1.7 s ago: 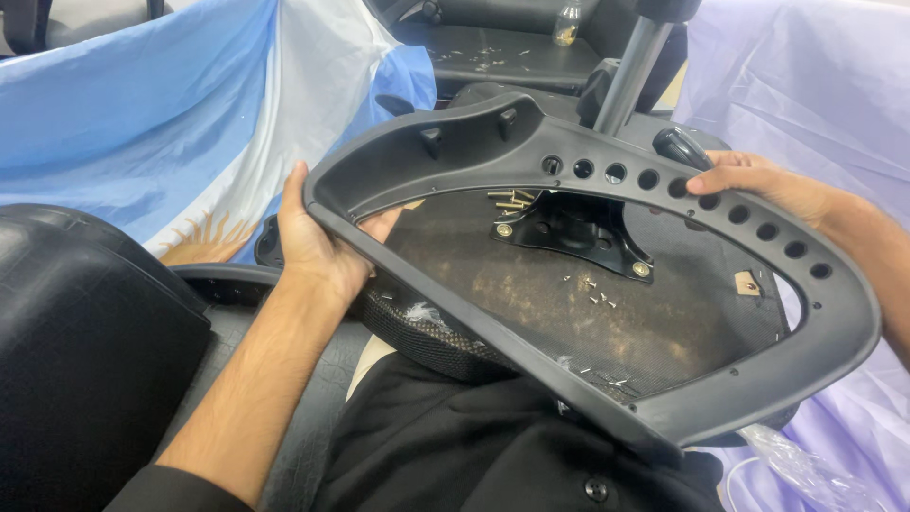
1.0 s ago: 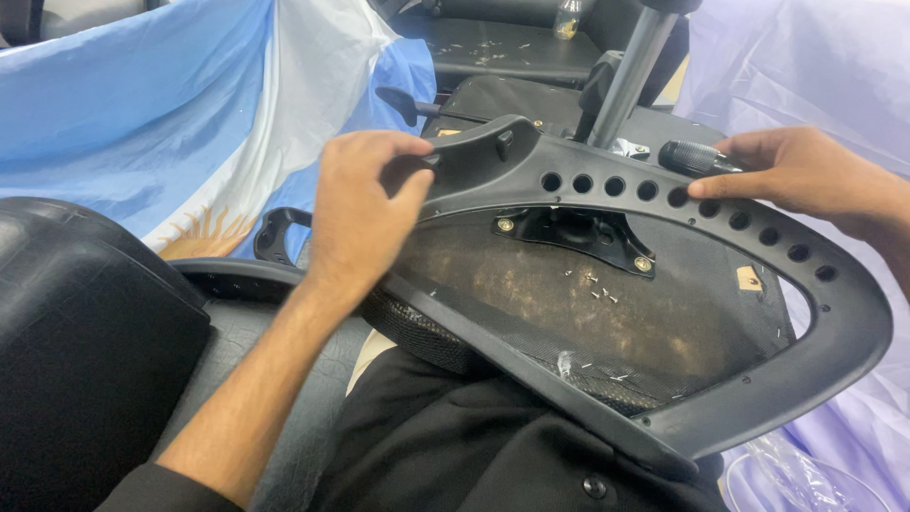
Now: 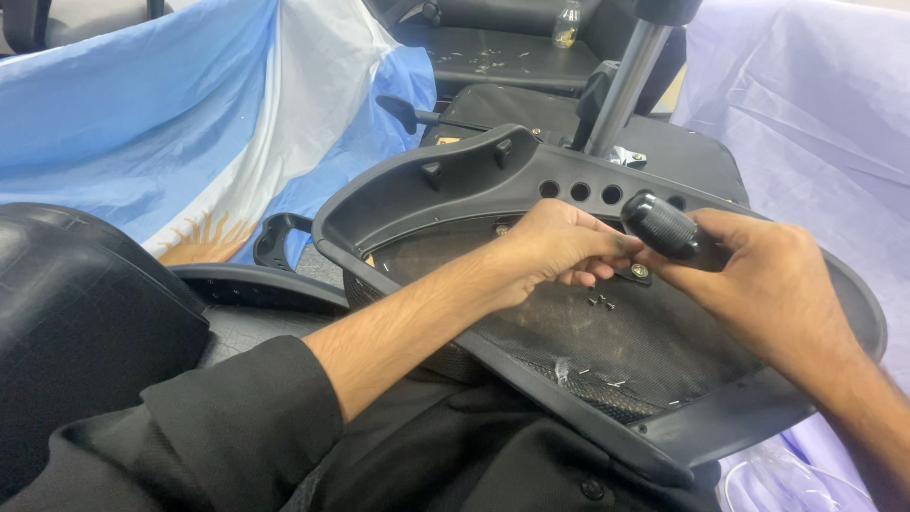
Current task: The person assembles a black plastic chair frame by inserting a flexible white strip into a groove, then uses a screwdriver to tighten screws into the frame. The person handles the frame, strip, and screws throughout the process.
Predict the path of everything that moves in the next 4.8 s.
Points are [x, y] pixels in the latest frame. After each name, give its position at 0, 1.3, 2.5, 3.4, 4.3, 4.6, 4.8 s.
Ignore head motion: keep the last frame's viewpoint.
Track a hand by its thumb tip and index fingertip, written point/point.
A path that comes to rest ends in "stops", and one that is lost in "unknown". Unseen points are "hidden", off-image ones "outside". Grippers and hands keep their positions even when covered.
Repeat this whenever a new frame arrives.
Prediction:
black-handled screwdriver: [682, 238] [796, 214] [817, 201] [814, 200] stops
left hand: [634, 249]/[625, 261] [678, 351]/[676, 340] [695, 232]/[688, 226] [691, 235]/[685, 224] [688, 232]/[671, 230] [688, 230]/[669, 229] [691, 228]/[678, 230]
right hand: [645, 267]/[667, 238] [756, 246]/[779, 235] [759, 225]/[776, 242] [759, 227]/[774, 241] [751, 228]/[770, 245] stops

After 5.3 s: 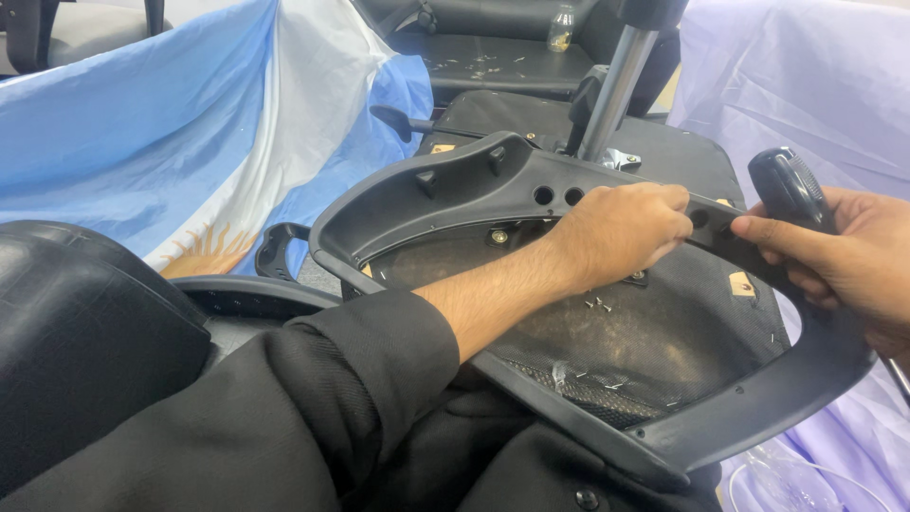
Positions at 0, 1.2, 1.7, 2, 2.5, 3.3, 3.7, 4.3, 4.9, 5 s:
black-handled screwdriver: [798, 201] [851, 140] [861, 156] [832, 180] [739, 181] [693, 228] [695, 232] [771, 184] [713, 224] [712, 227]
small silver screw: hidden [685, 249] [670, 256] [655, 261] [659, 257] hidden hidden hidden hidden hidden
left hand: [680, 239]/[666, 242] [675, 218]/[687, 246] [672, 222]/[683, 241] [672, 221]/[686, 242] [673, 222]/[689, 238] [663, 224]/[684, 234] [662, 223]/[686, 236] [676, 220]/[682, 244] stops
right hand: [743, 229]/[755, 239] [850, 130]/[867, 81] [857, 151]/[871, 114] [764, 185]/[775, 172] [694, 224]/[715, 221] [662, 259]/[686, 259] [664, 261]/[690, 265] [731, 210]/[749, 201] [691, 244]/[705, 233] [687, 249]/[703, 232]

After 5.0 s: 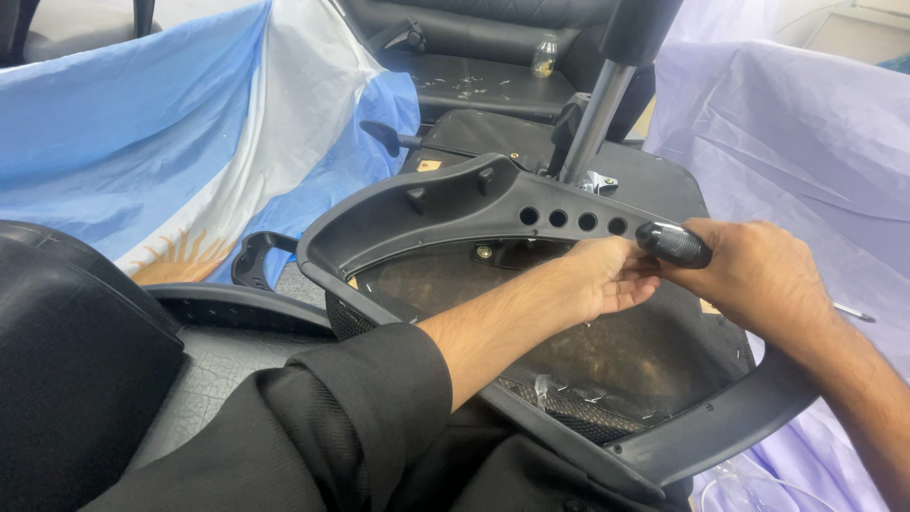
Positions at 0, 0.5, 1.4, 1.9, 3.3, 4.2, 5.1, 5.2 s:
black-handled screwdriver: [682, 247] [679, 258] [673, 268] [678, 266] [690, 234] [673, 251] stops
right hand: [660, 267]/[674, 252] [654, 272]/[675, 252] [653, 280]/[676, 271] [656, 276]/[681, 266] [670, 264]/[688, 275] [658, 270]/[682, 263] [652, 271]/[676, 267] [650, 268]/[673, 262]

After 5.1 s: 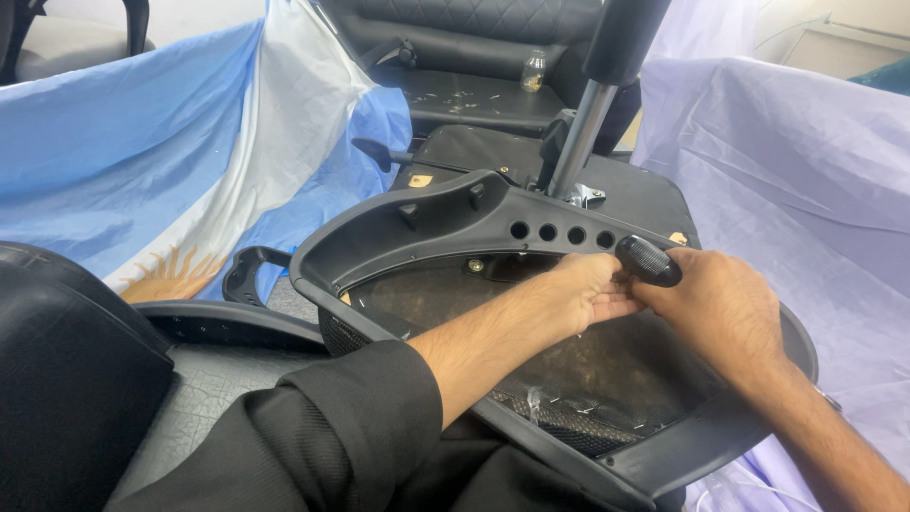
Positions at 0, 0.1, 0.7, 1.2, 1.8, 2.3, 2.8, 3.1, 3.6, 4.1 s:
black-handled screwdriver: [655, 265] [655, 266] [657, 260] [678, 238] [675, 243] [671, 243] [688, 244] [687, 243] [782, 164] [776, 166]
right hand: [638, 283]/[661, 278] [636, 279]/[658, 273] [637, 281]/[656, 287] [654, 263]/[664, 274] [651, 271]/[658, 275] [651, 267]/[663, 279] [654, 271]/[685, 278] [660, 274]/[686, 277] [774, 166]/[784, 125] [758, 169]/[790, 119]

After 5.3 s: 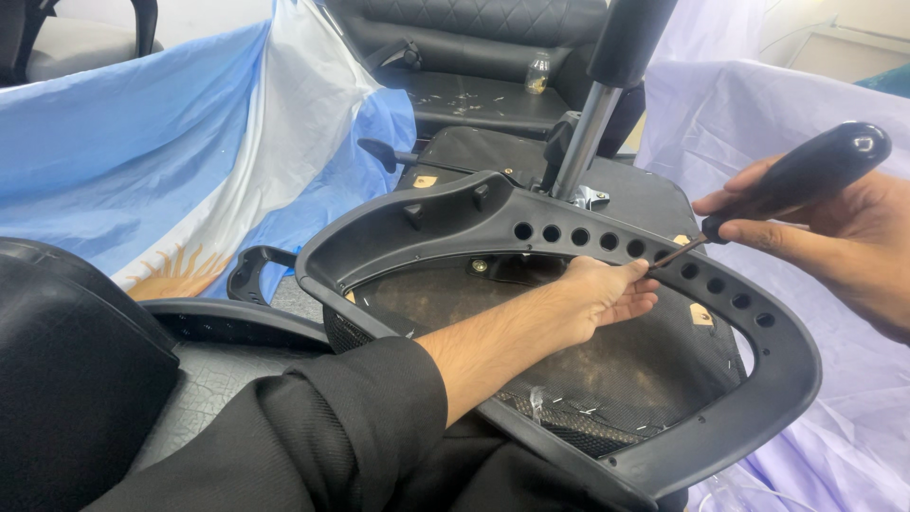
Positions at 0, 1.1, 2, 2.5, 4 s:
black-handled screwdriver: [768, 196] [760, 191] [721, 175] [747, 167] [732, 180]
right hand: [741, 230]/[730, 194] [724, 231]/[719, 209] [699, 227]/[692, 194] [698, 211]/[683, 203] [677, 229]/[676, 217]

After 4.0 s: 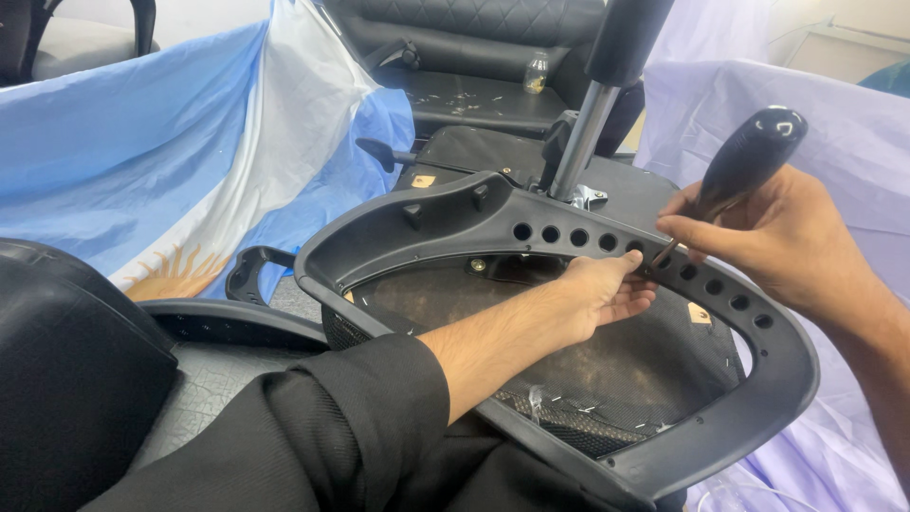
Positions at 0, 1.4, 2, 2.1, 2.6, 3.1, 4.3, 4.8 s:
right hand: [674, 228]/[673, 216] [717, 228]/[698, 200] [703, 213]/[685, 195] [717, 216]/[691, 194] [682, 239]/[683, 221] [707, 230]/[677, 205] [718, 235]/[693, 212] [700, 240]/[697, 217]

